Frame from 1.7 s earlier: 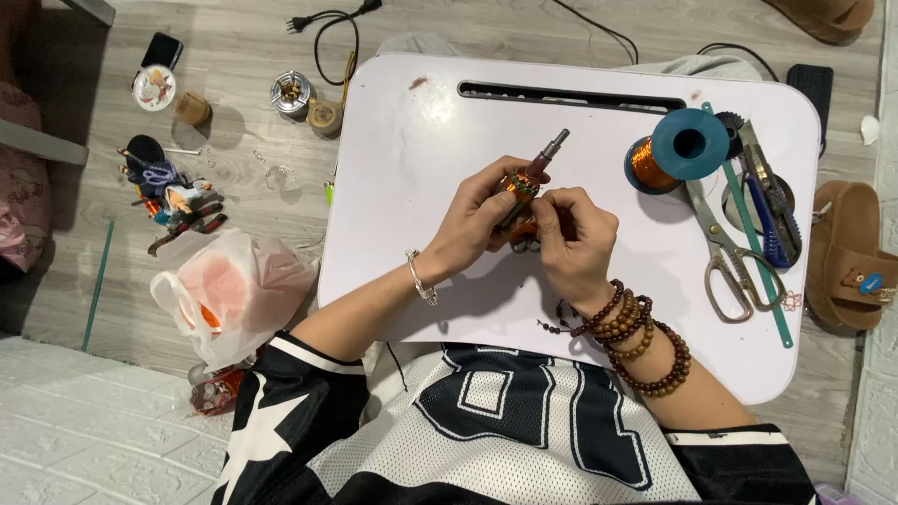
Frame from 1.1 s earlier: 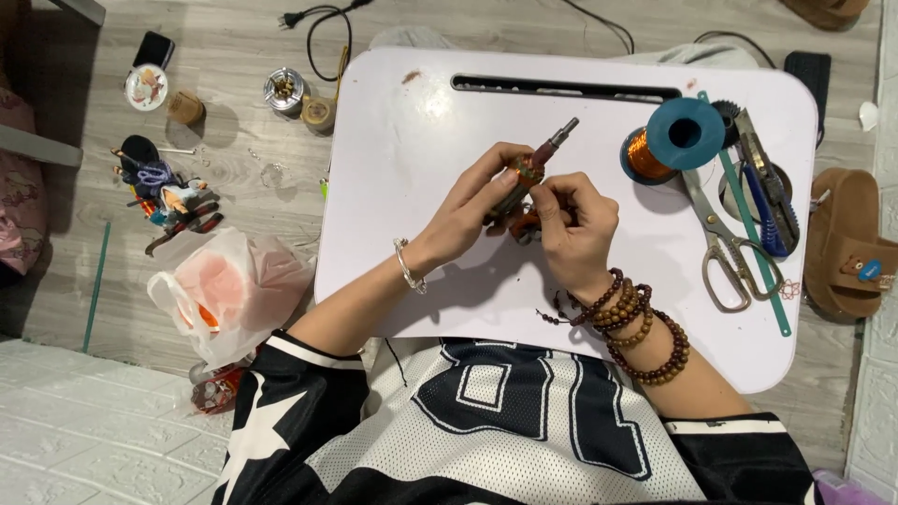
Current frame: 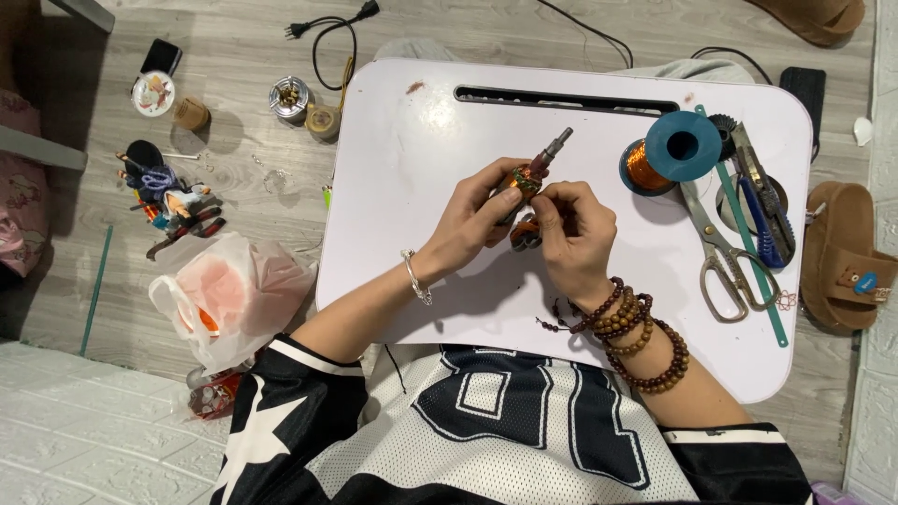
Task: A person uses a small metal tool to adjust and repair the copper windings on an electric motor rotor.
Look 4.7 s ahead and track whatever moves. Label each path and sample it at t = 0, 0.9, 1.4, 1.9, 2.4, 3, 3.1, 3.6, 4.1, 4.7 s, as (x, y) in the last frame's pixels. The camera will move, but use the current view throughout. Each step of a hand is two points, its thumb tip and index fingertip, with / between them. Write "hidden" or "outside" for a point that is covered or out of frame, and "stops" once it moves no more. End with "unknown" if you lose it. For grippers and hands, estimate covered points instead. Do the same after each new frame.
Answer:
left hand: (512, 192)/(539, 171) (508, 183)/(534, 159) (522, 192)/(537, 158) (502, 170)/(537, 151) (509, 181)/(534, 157) (512, 173)/(542, 149) (507, 172)/(541, 153) (505, 181)/(533, 160) (507, 178)/(533, 160) (519, 188)/(535, 159)

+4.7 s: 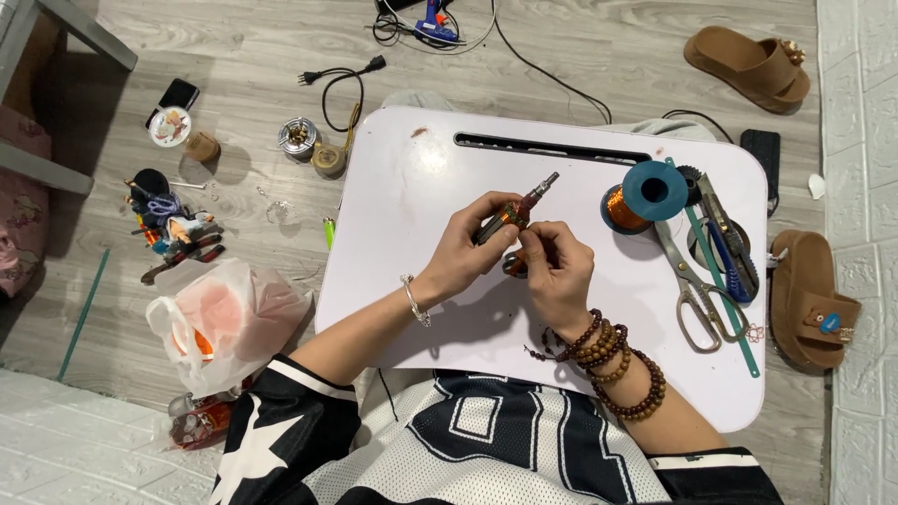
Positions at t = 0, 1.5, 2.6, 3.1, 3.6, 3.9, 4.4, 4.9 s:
left hand: (512, 224)/(526, 200) (516, 215)/(528, 191) (503, 215)/(524, 201) (503, 228)/(528, 206) (515, 231)/(533, 212) (518, 231)/(534, 221) (506, 215)/(529, 200) (516, 218)/(530, 194)

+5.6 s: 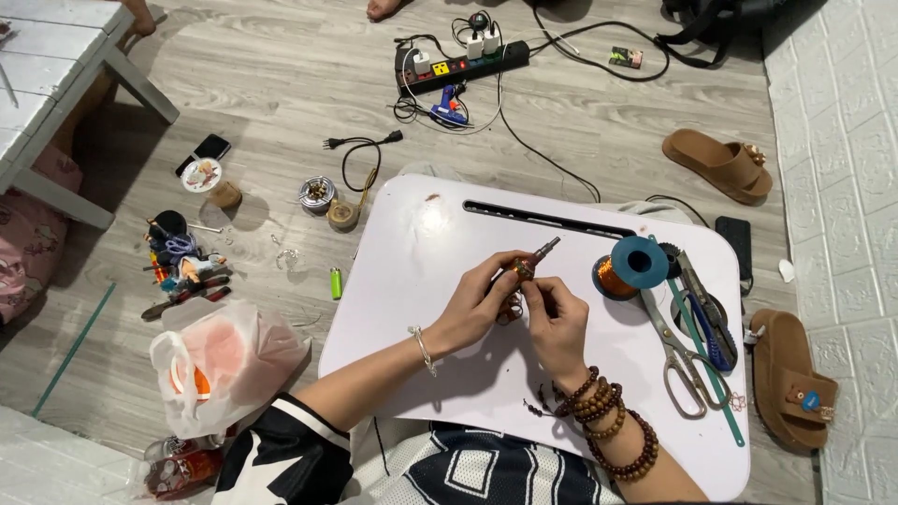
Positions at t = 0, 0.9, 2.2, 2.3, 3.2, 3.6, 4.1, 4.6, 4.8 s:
left hand: (516, 274)/(532, 257) (515, 270)/(532, 259) (508, 279)/(528, 264) (508, 279)/(528, 264) (509, 273)/(531, 271) (513, 277)/(532, 273) (516, 278)/(528, 274) (501, 264)/(529, 258) (504, 272)/(529, 261)

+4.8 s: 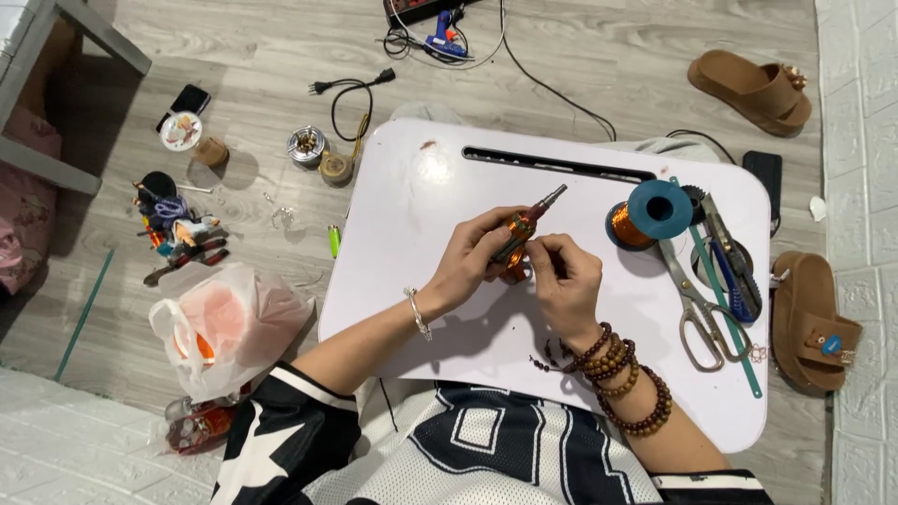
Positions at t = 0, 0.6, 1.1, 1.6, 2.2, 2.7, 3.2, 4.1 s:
left hand: (507, 224)/(536, 209) (516, 231)/(531, 218) (509, 220)/(539, 211) (511, 227)/(536, 218) (516, 240)/(537, 218) (515, 241)/(538, 220) (514, 241)/(540, 229) (511, 230)/(535, 214)

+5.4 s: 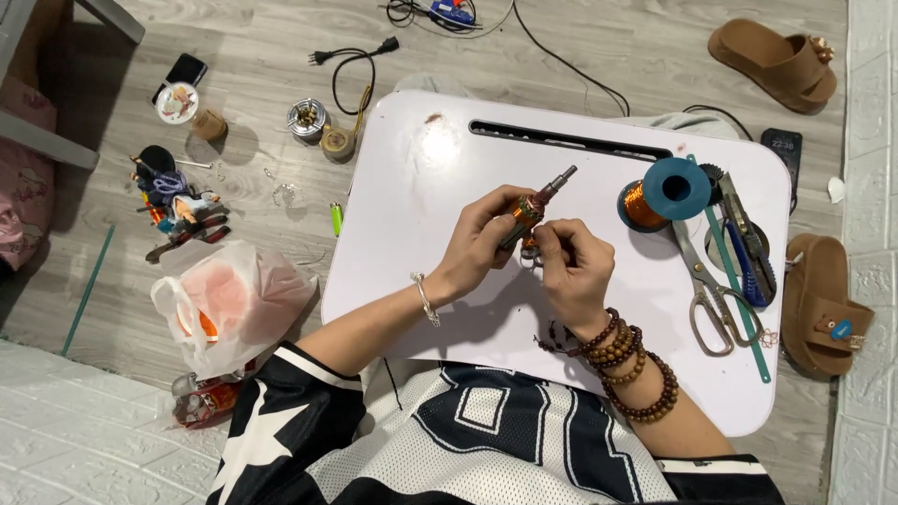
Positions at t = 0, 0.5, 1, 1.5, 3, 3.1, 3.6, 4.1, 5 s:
left hand: (511, 213)/(540, 198) (514, 209)/(540, 198) (521, 213)/(546, 202) (521, 212)/(548, 193) (517, 219)/(542, 192) (518, 219)/(545, 193) (520, 222)/(549, 205) (522, 222)/(551, 203) (525, 211)/(546, 219)

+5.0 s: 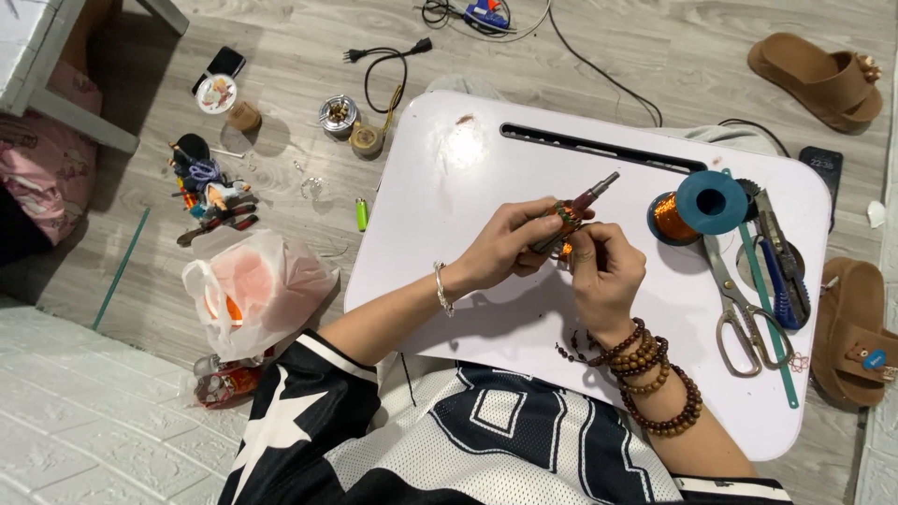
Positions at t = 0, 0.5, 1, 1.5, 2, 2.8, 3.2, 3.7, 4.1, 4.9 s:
left hand: (557, 218)/(577, 228) (554, 226)/(579, 197) (551, 226)/(576, 199) (546, 222)/(576, 196) (551, 218)/(579, 200) (550, 219)/(574, 199) (543, 210)/(574, 201) (550, 216)/(569, 208) stops

